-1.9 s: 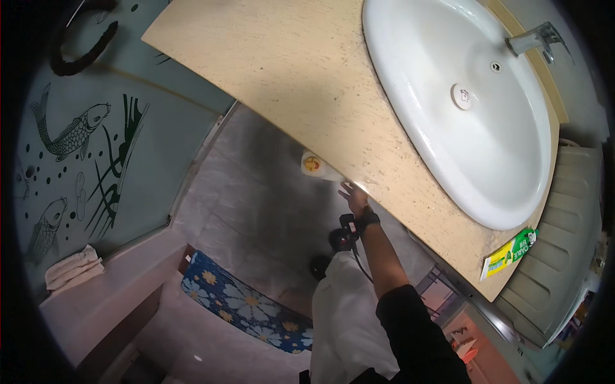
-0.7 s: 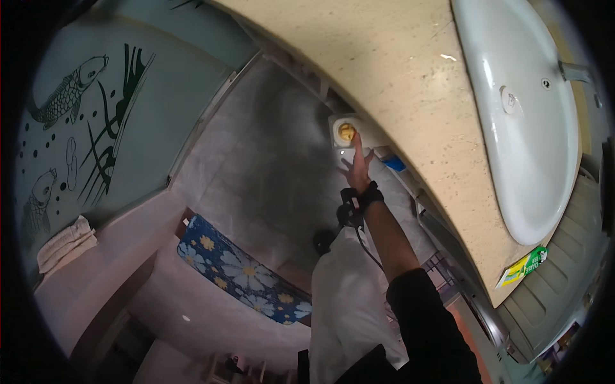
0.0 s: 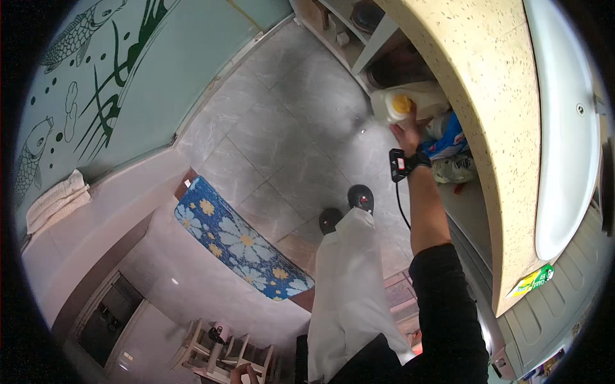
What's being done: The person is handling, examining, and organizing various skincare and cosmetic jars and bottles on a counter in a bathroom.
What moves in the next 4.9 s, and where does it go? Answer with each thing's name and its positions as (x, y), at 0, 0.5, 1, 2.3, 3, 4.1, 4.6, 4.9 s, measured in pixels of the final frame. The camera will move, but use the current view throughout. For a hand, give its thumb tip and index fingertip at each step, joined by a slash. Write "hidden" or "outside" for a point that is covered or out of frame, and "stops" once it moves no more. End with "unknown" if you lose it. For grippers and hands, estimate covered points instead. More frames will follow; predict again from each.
left hand: (250, 370)/(248, 367) outside/(229, 377) unknown
right hand: (401, 115)/(422, 107) (370, 212)/(377, 191) (495, 355)/(503, 341) unknown

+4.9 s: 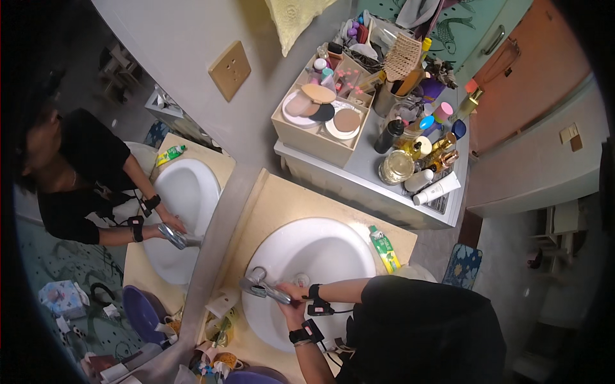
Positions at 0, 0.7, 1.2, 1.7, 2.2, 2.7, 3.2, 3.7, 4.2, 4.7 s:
chrome sink faucet lever: (272, 293) (272, 293) (272, 293) (272, 293) (272, 293) (272, 293) (272, 293) (272, 293) (265, 288) (260, 282)
left hand: (276, 291)/(286, 285) (281, 287)/(286, 282) (277, 289)/(281, 295) (270, 296)/(273, 288) (280, 289)/(282, 282) (277, 291)/(281, 283) (276, 293)/(283, 286) (285, 284)/(285, 279) (288, 292)/(291, 291) (304, 308)/(307, 300)
right hand: (274, 293)/(272, 299) (280, 290)/(279, 289) (304, 285)/(313, 289) (273, 293)/(270, 296) (280, 286)/(281, 294) (280, 291)/(282, 294) (272, 286)/(277, 292) (279, 282)/(280, 282) (259, 294)/(250, 283) (296, 299)/(287, 289)

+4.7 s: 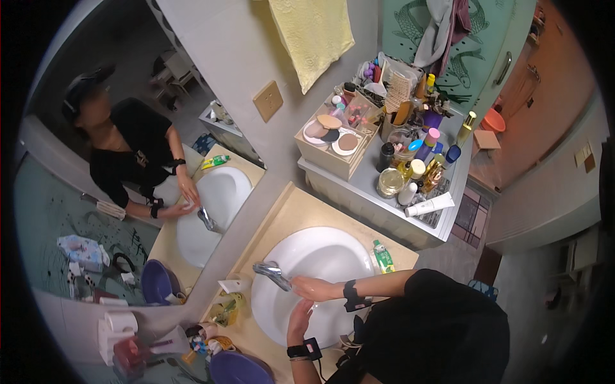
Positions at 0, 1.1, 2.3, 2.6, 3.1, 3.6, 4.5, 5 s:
left hand: (303, 303)/(308, 298) (307, 311)/(308, 318) (417, 275)/(413, 273) (481, 222)/(480, 226) (498, 149)/(498, 152) (494, 134)/(494, 137) (505, 98)/(505, 102) (505, 95)/(505, 98)
right hand: (296, 289)/(291, 280) (316, 335)/(314, 336) (519, 273)/(522, 267) (527, 254)/(530, 250) (559, 206)/(554, 202) (556, 169)/(551, 164) (546, 142)/(542, 142) (543, 131)/(542, 132)

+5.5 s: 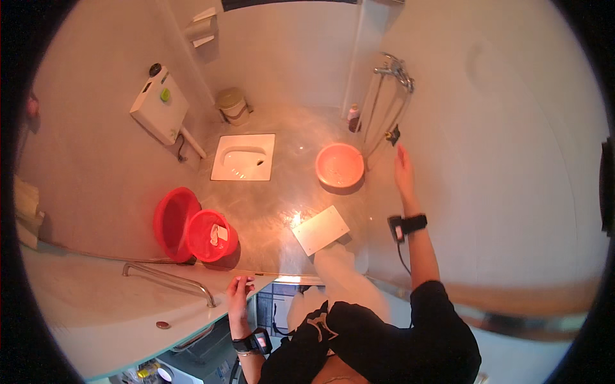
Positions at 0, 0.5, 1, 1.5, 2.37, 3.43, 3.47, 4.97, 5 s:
chrome shower faucet lever: (385, 70) (384, 68) (368, 58) (382, 90) hidden hidden hidden hidden hidden
left hand: (242, 278)/(247, 279) (237, 279)/(245, 280) (242, 295)/(250, 295) outside/(255, 383) outside outside outside outside outside
right hand: (396, 158)/(399, 145) (384, 65)/(388, 58) (367, 70)/(370, 63) (301, 219)/(300, 219) outside/(214, 383) outside outside outside outside

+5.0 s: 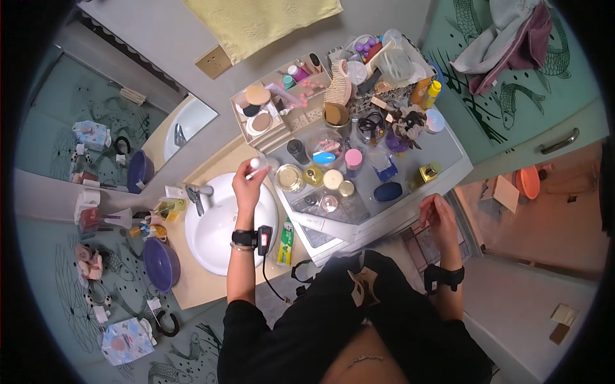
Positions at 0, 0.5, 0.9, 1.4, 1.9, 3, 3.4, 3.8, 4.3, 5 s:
small white bottle: (258, 164) (271, 156) (273, 156) stops
dark blue oval jar: (387, 192) (387, 192) (387, 192) (387, 192) (387, 192) (387, 192) (385, 197) (419, 220) (457, 166) (436, 155)
white cosmetic tube: (322, 225) (322, 225) (322, 225) (322, 225) (322, 225) (325, 225) (327, 226) (325, 224) (333, 216) (325, 218)
left hand: (267, 170)/(256, 162) (281, 162)/(270, 152) (265, 169)/(243, 166) (216, 249)/(229, 251) (203, 265)/(223, 240) (298, 228)/(297, 210) (302, 228)/(299, 214) (299, 229)/(295, 216) (306, 223)/(302, 208) (303, 230)/(294, 218)
right hand: (441, 196)/(424, 207) (430, 197)/(425, 212) (452, 191)/(411, 163) (395, 165)/(399, 181) (397, 180)/(367, 147) (397, 215)/(397, 188) (388, 209)/(388, 189) (419, 234)/(423, 212) (451, 173)/(462, 162) (441, 161)/(448, 146)

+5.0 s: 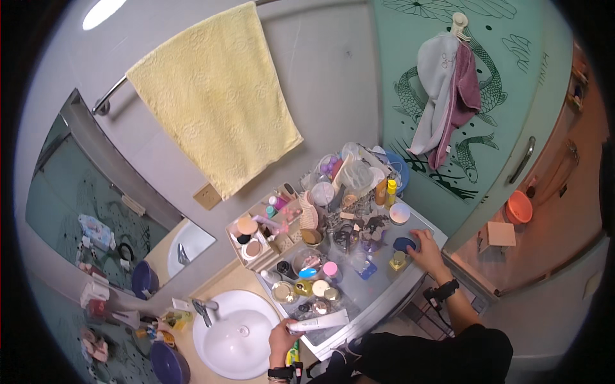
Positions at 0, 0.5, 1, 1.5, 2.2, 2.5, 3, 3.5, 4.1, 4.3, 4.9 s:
left hand: (303, 335)/(294, 326) (290, 336)/(282, 324) (275, 336)/(268, 328) (256, 343)/(248, 338) (293, 347)/(284, 347) (292, 333)/(283, 332) (308, 286)/(301, 281) (337, 282)/(322, 266) (348, 272)/(336, 263) (343, 273)/(330, 265) (355, 301)/(349, 296)
right hand: (410, 248)/(413, 233) (403, 282)/(406, 260) (397, 282)/(407, 257) (411, 192)/(410, 172) (384, 179)/(382, 172) (387, 179)/(382, 173) (388, 178)/(383, 173) (401, 195)/(395, 187) (405, 204)/(399, 199) (406, 206)/(400, 202) (411, 208)/(405, 205)

